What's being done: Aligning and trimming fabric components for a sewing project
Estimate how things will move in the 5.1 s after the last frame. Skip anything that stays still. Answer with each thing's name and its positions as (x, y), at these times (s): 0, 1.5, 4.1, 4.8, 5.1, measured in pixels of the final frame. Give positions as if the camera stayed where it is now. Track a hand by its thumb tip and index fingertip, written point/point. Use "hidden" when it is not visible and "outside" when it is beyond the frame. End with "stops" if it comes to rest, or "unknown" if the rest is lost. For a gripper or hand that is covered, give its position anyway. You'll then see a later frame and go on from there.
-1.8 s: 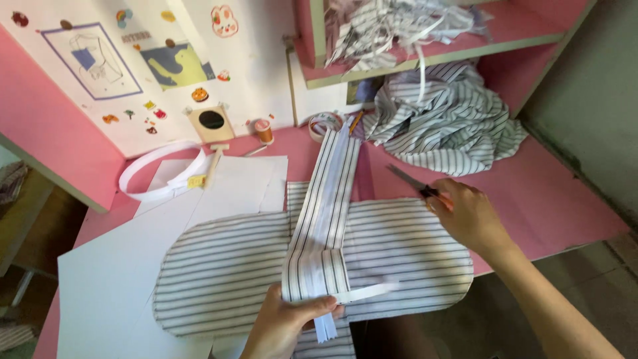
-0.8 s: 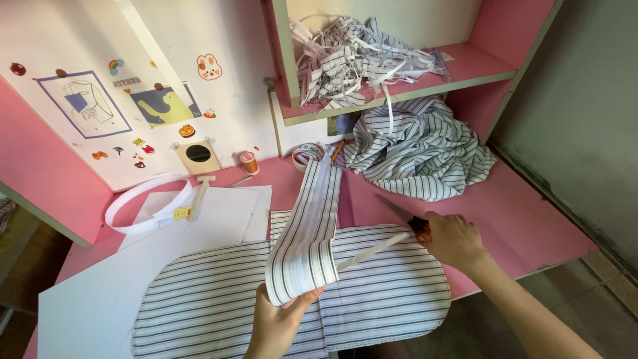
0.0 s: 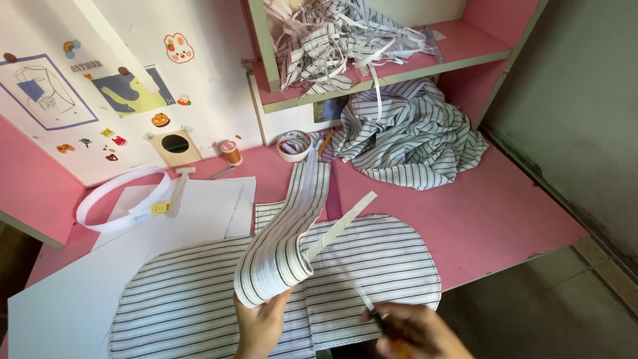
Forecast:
striped fabric zipper panel: (287, 227) (283, 224) (236, 238) (285, 234) (321, 227)
orange-handled scissors: (377, 315) (375, 296) (396, 216) (396, 228) (396, 228)
long white tape strip: (342, 223) (348, 225) outside stops
left hand: (295, 278)/(287, 256) (259, 294)/(245, 273) (162, 293)/(158, 231) (236, 251)/(233, 248) (273, 282)/(266, 295)
right hand: (383, 344)/(377, 308) (375, 318)/(376, 319) (425, 213)/(423, 199) (330, 279)/(314, 274) (323, 260)/(314, 252)

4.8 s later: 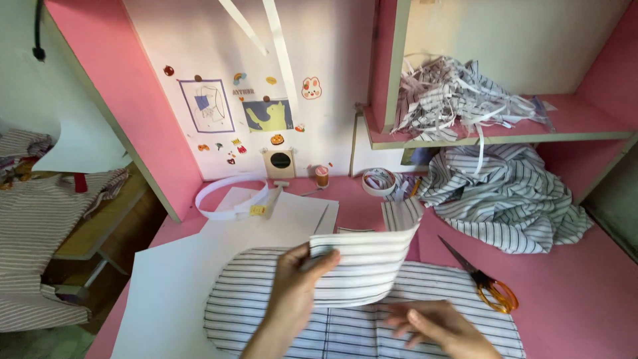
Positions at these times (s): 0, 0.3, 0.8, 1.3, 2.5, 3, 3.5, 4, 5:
striped fabric zipper panel: (384, 254) (413, 257) (396, 271) (389, 267) (383, 271) (381, 269) (382, 265) (386, 263) (389, 263)
short white tape backing piece: hidden hidden hidden hidden hidden hidden (364, 343) (374, 335) (376, 330)
left hand: (340, 258)/(336, 254) (364, 293)/(356, 304) (345, 326)/(347, 322) outside (343, 350)/(331, 324) (344, 351)/(331, 329) (347, 347)/(346, 331) (357, 333)/(352, 321) (369, 337)/(369, 334)
right hand: (410, 310)/(389, 303) (408, 289)/(398, 279) (368, 322)/(365, 311) (360, 317)/(355, 318) (364, 354)/(360, 340) (369, 327)/(397, 351) (379, 314)/(384, 336) (389, 306)/(388, 314) (391, 301)/(390, 309)

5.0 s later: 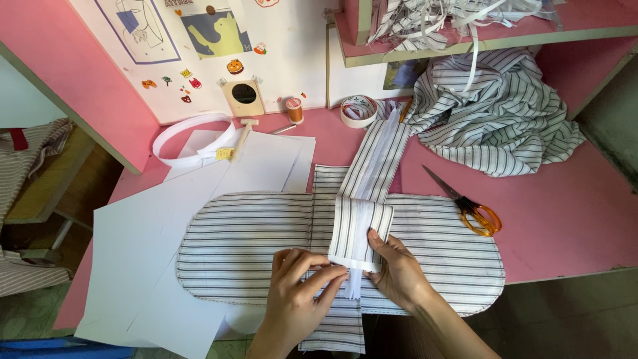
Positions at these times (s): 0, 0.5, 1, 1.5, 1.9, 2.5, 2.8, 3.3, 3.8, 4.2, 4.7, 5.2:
striped fabric zipper panel: (366, 194) (366, 194) (364, 195) (363, 198) (364, 199) (379, 188) (382, 185) (368, 190) (359, 193) (355, 189) (356, 193) (359, 219)
orange-handled scissors: (464, 203) (464, 203) (464, 203) (464, 203) (464, 203) (464, 203) (467, 203) (478, 191) (401, 172) (398, 168) (440, 144) (492, 195)
left hand: (345, 272)/(344, 269) (339, 270)/(339, 276) (345, 270)/(341, 274) (335, 283)/(336, 291) (348, 291)/(350, 296) (369, 220)/(377, 223) (360, 166)/(366, 164) (329, 150)/(332, 158) (320, 152)/(324, 151) (321, 150)/(329, 156) (320, 152)/(326, 151) (302, 154)/(310, 163)
right hand: (370, 233)/(369, 241) (371, 233)/(369, 242) (371, 233)/(368, 240) (369, 235)/(365, 241) (370, 235)/(365, 238) (426, 195)/(397, 247) (475, 219)/(476, 210) (495, 206)/(490, 192) (419, 197)/(407, 173) (420, 188)/(405, 170) (457, 167)/(449, 161) (503, 204)/(491, 200)

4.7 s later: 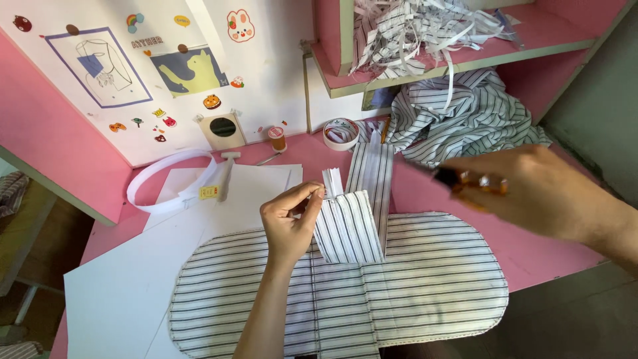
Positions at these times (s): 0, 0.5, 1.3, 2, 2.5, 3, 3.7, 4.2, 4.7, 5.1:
striped fabric zipper panel: (361, 227) (365, 252) (371, 253) (368, 238) (373, 236) (373, 233) (366, 231) (364, 228) (364, 229) (365, 234)
orange-handled scissors: (447, 177) (485, 210) (489, 217) stops
short white tape backing piece: hidden hidden outside (384, 325) (397, 326) (383, 311) (365, 316) (368, 317) (369, 317) (367, 312)
left hand: (320, 191)/(326, 188) (298, 192)/(307, 200) (365, 333)/(334, 274) (383, 321)/(367, 304) (398, 325)/(400, 331) (387, 311)/(387, 309) (369, 318)/(354, 311) (367, 315)/(351, 308) (371, 321)/(359, 312) (374, 323)/(363, 318)
right hand: (461, 194)/(451, 188) (496, 215)/(483, 212) (392, 286)/(391, 286) (369, 282)/(369, 286) (368, 284)/(375, 279) (387, 303)/(371, 274) (372, 325)/(365, 275) (375, 320)/(366, 273) (376, 317)/(369, 272) (376, 330)/(367, 275)

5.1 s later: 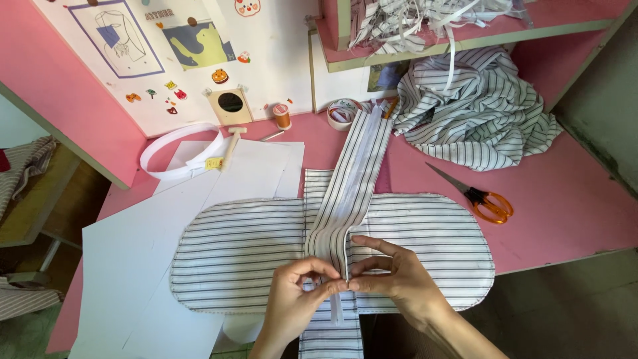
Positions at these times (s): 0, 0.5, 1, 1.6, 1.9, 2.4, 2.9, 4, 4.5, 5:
striped fabric zipper panel: (347, 199) (350, 195) (351, 198) (350, 197) (348, 197) (349, 198) (344, 201) (333, 200) (339, 195) (339, 196)
short white tape backing piece: (345, 273) (343, 267) (344, 268) (345, 270) (345, 265) (344, 267) (337, 270) (327, 273) (330, 271) (327, 276)
left hand: (348, 281)/(339, 277) (326, 271)/(300, 231) (326, 271)/(313, 241) (330, 270)/(315, 247) (326, 266)/(312, 245) (326, 267)/(312, 247) (337, 280)/(334, 269) (322, 280)/(325, 281) stops
right hand: (350, 287)/(350, 241) (362, 264)/(382, 235) (367, 266)/(386, 249) (368, 265)/(398, 247) (370, 263)/(394, 248) (366, 271)/(391, 247) (350, 275)/(376, 245) (336, 283)/(370, 265) (339, 280)/(372, 260) (336, 285)/(369, 266)

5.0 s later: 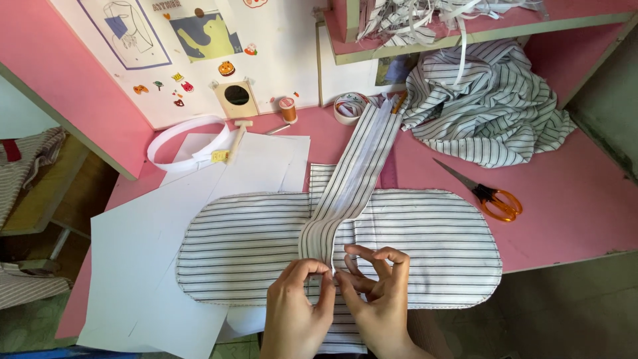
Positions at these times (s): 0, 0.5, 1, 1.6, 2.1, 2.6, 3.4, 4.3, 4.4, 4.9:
striped fabric zipper panel: (347, 191) (347, 194) (351, 189) (367, 172) (367, 172) (367, 172) (340, 211) stops
short white tape backing piece: (333, 272) (332, 276) (249, 252) (273, 239) (386, 196) (539, 19) hidden hidden hidden hidden
left hand: (328, 278)/(328, 275) (328, 284)/(329, 280) (228, 254)/(234, 256) (265, 240)/(271, 246) (342, 238)/(341, 232) (258, 262)/(260, 251) (313, 330)/(310, 321) (317, 294)/(306, 276) stops
right hand: (341, 281)/(375, 262) (344, 281)/(377, 263) (369, 277)/(387, 258) (371, 313)/(356, 266) (420, 209)/(385, 205) (520, 32)/(528, 2) (360, 268)/(362, 271) (360, 263)/(366, 268) stops

